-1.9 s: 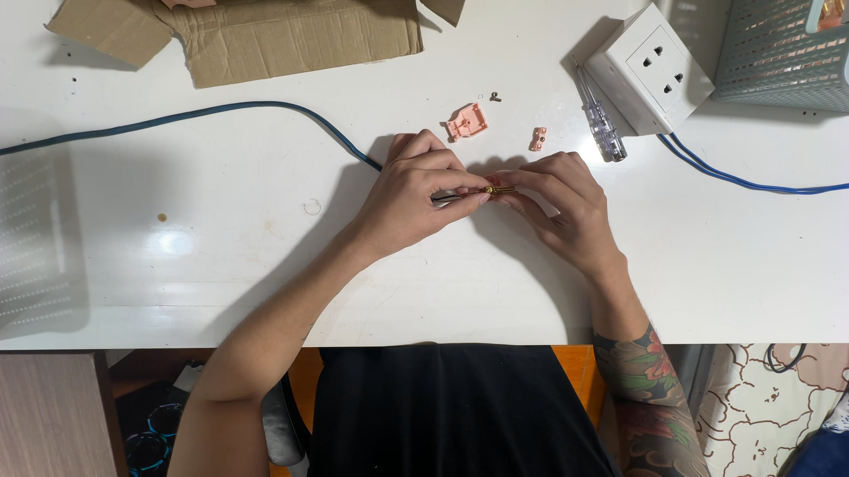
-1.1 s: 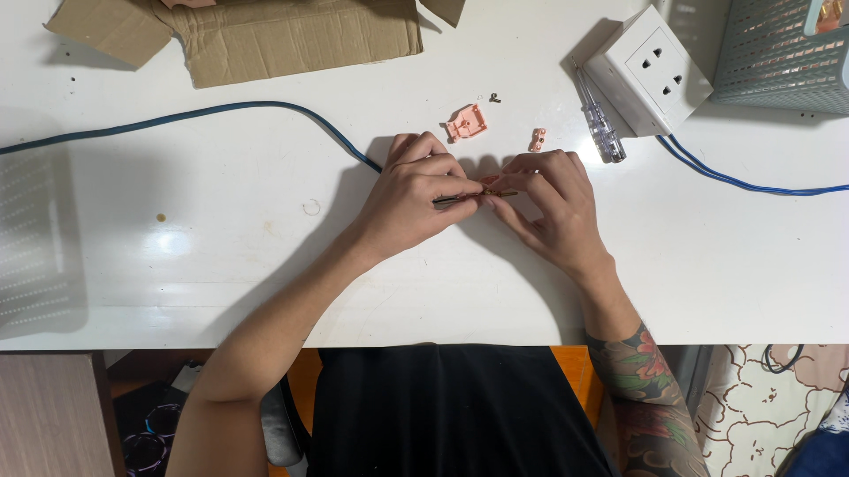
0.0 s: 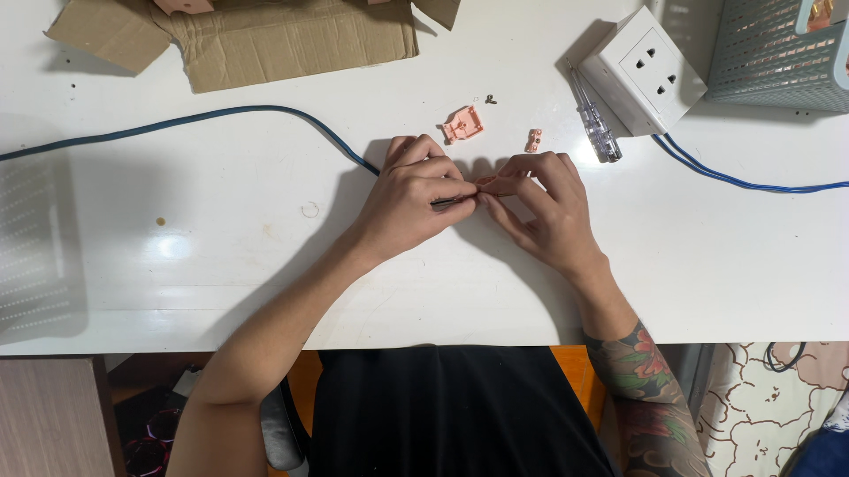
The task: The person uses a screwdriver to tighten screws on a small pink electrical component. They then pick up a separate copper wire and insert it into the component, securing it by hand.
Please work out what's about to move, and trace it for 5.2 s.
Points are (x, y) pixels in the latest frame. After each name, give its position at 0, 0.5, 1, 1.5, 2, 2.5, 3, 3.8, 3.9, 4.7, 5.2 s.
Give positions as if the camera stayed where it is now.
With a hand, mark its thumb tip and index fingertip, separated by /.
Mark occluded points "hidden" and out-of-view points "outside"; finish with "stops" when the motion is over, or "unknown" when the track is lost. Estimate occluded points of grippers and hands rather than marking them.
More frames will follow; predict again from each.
blue cable with brass pin end: (257, 107) (255, 108) (251, 109) (251, 108) (253, 108) (253, 114) (257, 117) (264, 119) (266, 117) (268, 110) (268, 94)
left hand: (477, 193)/(476, 197) (479, 194)/(476, 195) (479, 193)/(476, 193) (477, 190)/(475, 194) (477, 191)/(469, 196) (479, 189)/(473, 196) (484, 188)/(487, 188) (487, 204)/(478, 187) (478, 200)/(474, 197) (482, 189)/(480, 188) (466, 197)/(456, 198)
right hand: (482, 193)/(488, 185) (484, 196)/(489, 184) (487, 190)/(488, 183) (483, 190)/(484, 183) (481, 185)/(488, 182) (481, 180)/(490, 179) (523, 177)/(519, 160) (511, 179)/(513, 174) (509, 183)/(510, 174) (502, 195)/(507, 187) (501, 195)/(508, 184)

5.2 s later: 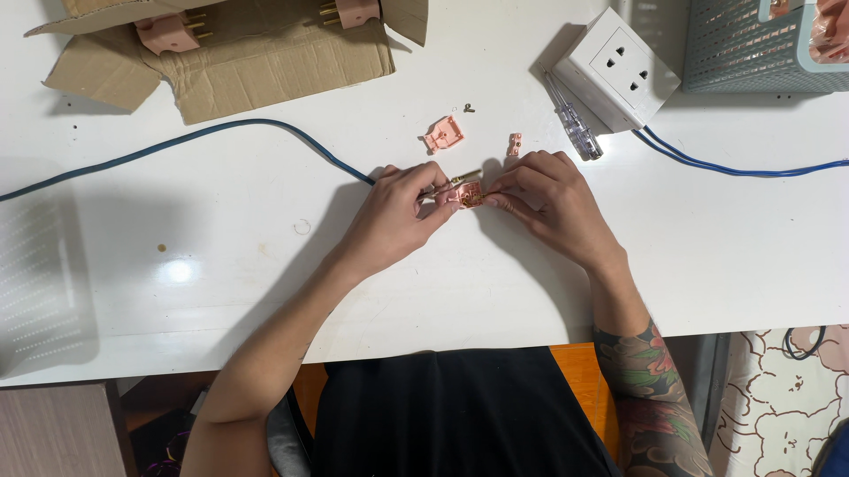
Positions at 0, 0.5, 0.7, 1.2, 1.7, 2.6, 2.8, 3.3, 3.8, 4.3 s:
right hand: (484, 200)/(491, 188) (482, 206)/(489, 197) (481, 203)/(487, 199) (481, 199)/(489, 199) (479, 196)/(490, 195) (479, 196)/(487, 192) (477, 196)/(484, 191) (473, 197)/(482, 190) (471, 198)/(482, 193) (468, 198)/(467, 186)

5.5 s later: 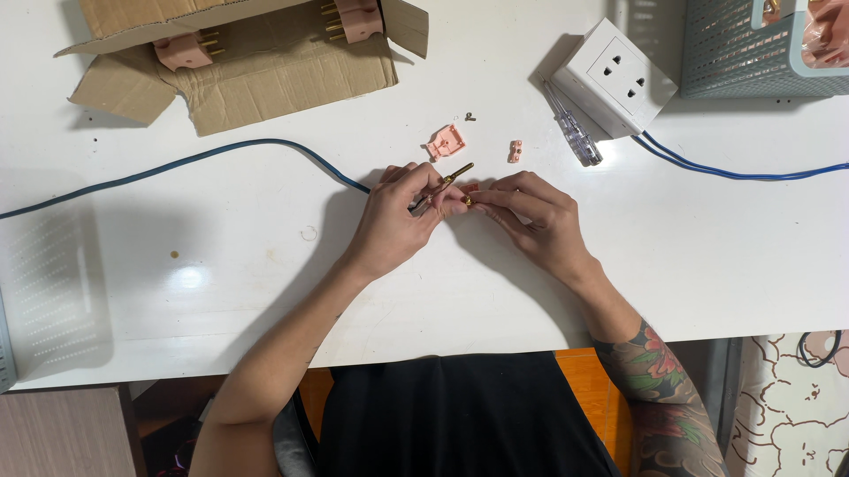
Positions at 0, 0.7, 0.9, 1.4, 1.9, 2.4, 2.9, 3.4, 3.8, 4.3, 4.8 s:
brass plug pin: (470, 201) (486, 196) (491, 193) (490, 197) (487, 199) (486, 201) (482, 203) (481, 205) stops
left hand: (463, 202)/(435, 209) (472, 207)/(444, 211) (461, 193)/(465, 206) (469, 209)/(474, 206) (461, 212)/(470, 204) (464, 212)/(471, 207) (462, 211)/(470, 210) (462, 213)/(468, 213) stops
right hand: (479, 204)/(473, 196) (489, 195)/(487, 188) (493, 190)/(492, 184) (493, 194)/(488, 190) (492, 192)/(488, 190) (487, 196)/(487, 192) (486, 199)/(484, 196) (487, 198)/(485, 198) (487, 202)/(487, 200) stops

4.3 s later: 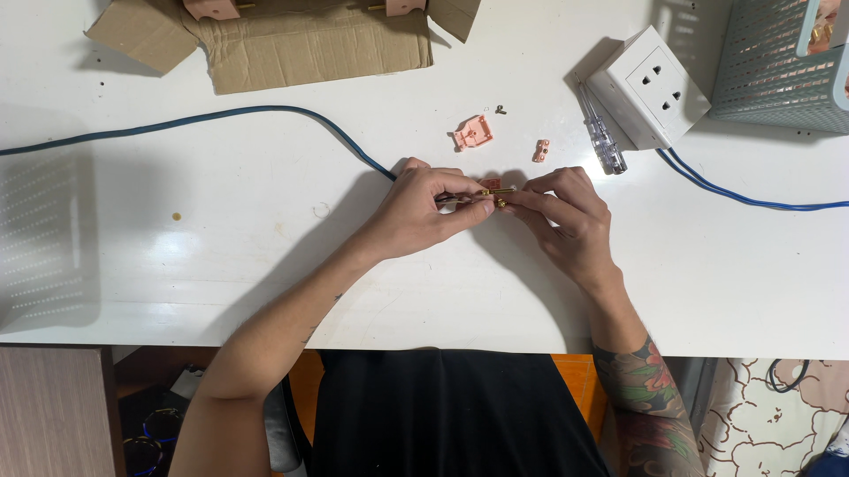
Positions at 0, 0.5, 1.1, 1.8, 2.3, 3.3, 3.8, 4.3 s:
left hand: (492, 205)/(491, 213) (494, 202)/(492, 212) (487, 203)/(486, 211) (487, 201)/(486, 205) (490, 209)/(489, 204) (496, 205)/(495, 192) stops

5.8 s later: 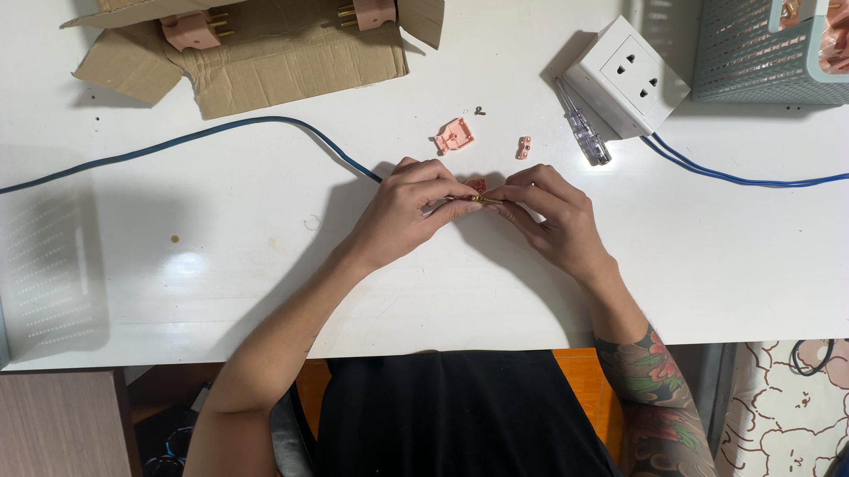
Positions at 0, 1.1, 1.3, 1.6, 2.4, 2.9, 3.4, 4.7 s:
blue cable with brass pin end: (264, 118) (258, 130) stops
right hand: (496, 200)/(491, 195) (496, 198)/(499, 190) (493, 199)/(490, 193) (491, 195)/(486, 192) (487, 195)/(482, 190) (481, 202)/(481, 194) (480, 206)/(483, 196) (472, 207)/(475, 198)

